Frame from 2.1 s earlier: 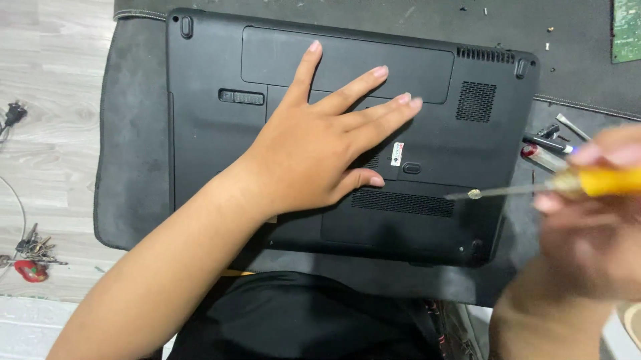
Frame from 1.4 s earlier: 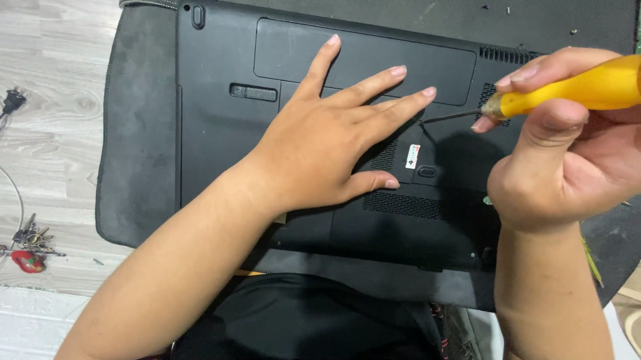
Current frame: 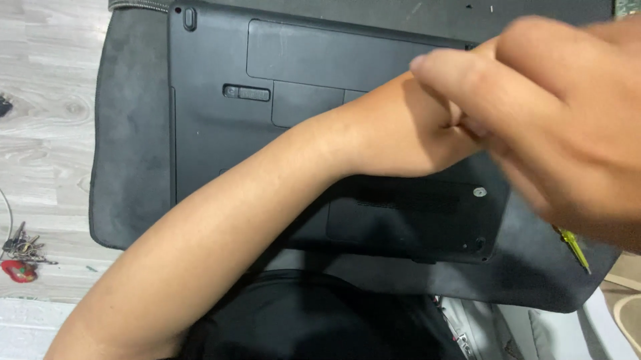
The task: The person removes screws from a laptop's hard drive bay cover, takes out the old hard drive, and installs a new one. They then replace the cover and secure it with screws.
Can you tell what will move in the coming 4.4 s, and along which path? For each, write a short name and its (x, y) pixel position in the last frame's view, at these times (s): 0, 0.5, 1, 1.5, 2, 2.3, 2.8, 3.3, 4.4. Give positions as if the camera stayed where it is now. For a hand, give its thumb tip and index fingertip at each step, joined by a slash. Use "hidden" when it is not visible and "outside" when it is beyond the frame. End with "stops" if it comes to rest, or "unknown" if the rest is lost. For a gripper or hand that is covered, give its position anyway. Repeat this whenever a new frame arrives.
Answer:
yellow-handled screwdriver: (460, 109) (475, 109) (491, 109) (423, 107) (356, 106) (525, 150) (558, 97) (541, 128) (500, 151)
left hand: (488, 123)/(491, 121) (445, 121)/(451, 105) (466, 145)/(459, 123) (423, 111)/(434, 124) (394, 119)/(413, 124) (366, 93)/(424, 64) (327, 104)/(329, 41) (400, 180)/(428, 151) (403, 174)/(427, 123)
right hand: (455, 95)/(483, 73) (473, 122)/(484, 91) (464, 105)/(501, 98) (538, 91)/(537, 143) (364, 115)/(393, 90) (494, 133)/(499, 116) (594, 75)/(621, 24) (536, 136)/(602, 68) (501, 159)/(512, 139)

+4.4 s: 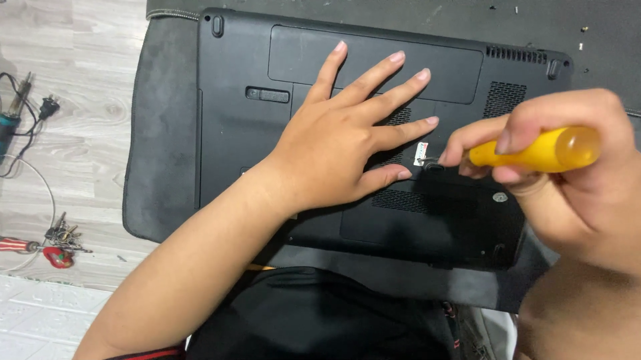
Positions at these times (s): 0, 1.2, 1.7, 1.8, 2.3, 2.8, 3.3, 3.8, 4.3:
yellow-handled screwdriver: (501, 153) hidden hidden hidden (474, 11) (581, 126) (537, 159) (483, 178) (458, 160)
left hand: (408, 176)/(433, 125) (397, 144)/(424, 92) unknown
right hand: (500, 161)/(514, 141) (433, 143)/(458, 155) unknown

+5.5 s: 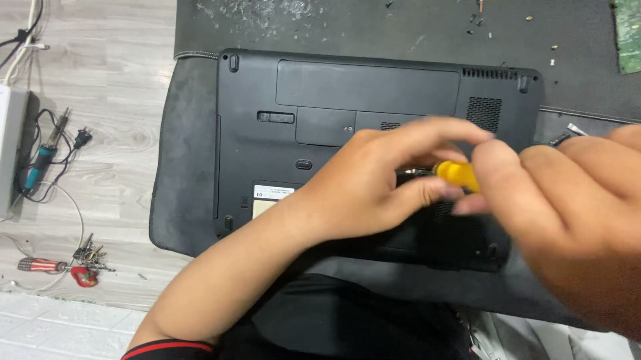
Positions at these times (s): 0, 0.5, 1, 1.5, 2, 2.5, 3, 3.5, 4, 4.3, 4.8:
yellow-handled screwdriver: (456, 174) (471, 170) hidden hidden hidden (456, 187) (445, 169) (455, 173) (465, 177) (448, 179) (433, 188)
left hand: (441, 188)/(480, 150) (449, 176)/(497, 165) (454, 196)/(468, 181) (435, 175)/(435, 188) (444, 195)/(437, 189) (452, 188)/(438, 194) (444, 175)/(463, 150) (435, 175)/(453, 154) (448, 180)/(464, 163) (441, 176)/(453, 182) (427, 161)/(448, 160)
right hand: (454, 202)/(490, 160) (474, 182)/(475, 170) (458, 194)/(443, 163) (430, 181)/(463, 165) (461, 160)/(464, 193) (460, 184)/(470, 185) (437, 172)/(422, 150) (433, 148)/(443, 141) (447, 183)/(543, 194) (484, 200)/(460, 166) (443, 207)/(464, 177)

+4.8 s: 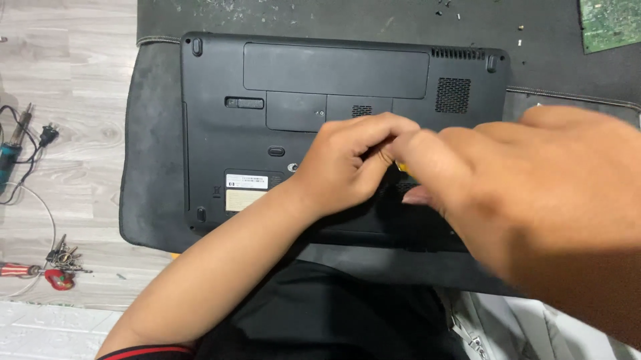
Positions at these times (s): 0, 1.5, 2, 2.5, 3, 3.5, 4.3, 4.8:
yellow-handled screwdriver: (403, 166) (442, 139) (429, 151) (413, 166) (497, 95) (492, 81) (487, 89) (448, 101)
left hand: (396, 139)/(416, 138) (376, 188)/(387, 146) (362, 194)/(377, 159) (379, 151)/(391, 95) (382, 145)/(400, 93) (384, 143)/(399, 97) stops
right hand: (413, 185)/(432, 153) (416, 136)/(501, 137) (441, 161)/(410, 150) (407, 170)/(404, 151) (478, 103)/(533, 64) (477, 81)/(535, 45) (472, 95)/(519, 64) (430, 109)/(441, 75)

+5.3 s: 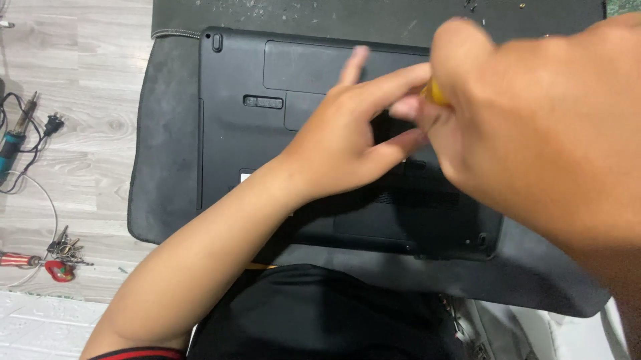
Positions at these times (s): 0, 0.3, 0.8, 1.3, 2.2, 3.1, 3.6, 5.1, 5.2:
yellow-handled screwdriver: (435, 92) (478, 67) (463, 105) hidden hidden (442, 120) (441, 117) (457, 117) (436, 123)
left hand: (425, 136)/(438, 79) (439, 106)/(462, 73) (444, 129)/(472, 96) (420, 125)/(422, 139) (416, 120)/(452, 118) (436, 110)/(449, 127) (420, 128)/(457, 124) (420, 125)/(445, 133) (427, 129)/(449, 138)
right hand: (427, 81)/(503, 94) (445, 84)/(519, 58) (472, 108)/(515, 87) (476, 115)/(472, 99) (424, 100)/(445, 115) (476, 137)/(490, 124) (431, 126)/(484, 137) (429, 119)/(476, 100) (433, 122)/(476, 118)

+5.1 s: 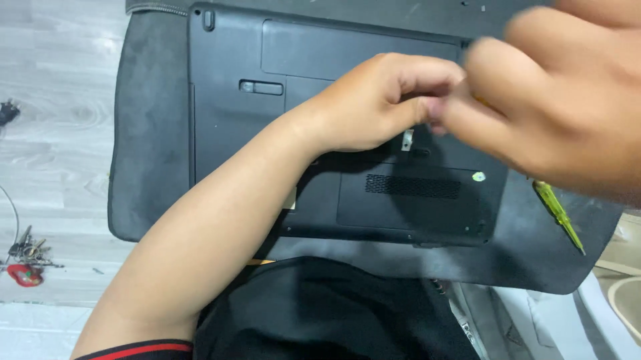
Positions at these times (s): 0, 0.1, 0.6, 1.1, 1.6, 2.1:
yellow-handled screwdriver: (475, 99) (454, 106) (497, 77) (484, 87) (471, 96) (478, 93)
left hand: (437, 108)/(463, 116) (446, 112)/(468, 121) (467, 105)/(479, 84) (449, 105)/(484, 91) (426, 109)/(454, 124) (429, 114)/(469, 123)
right hand: (444, 102)/(493, 82) (449, 104)/(493, 101) (526, 98)/(569, 94) (485, 101)/(513, 100) (502, 83)/(473, 101) (464, 104)/(502, 85)

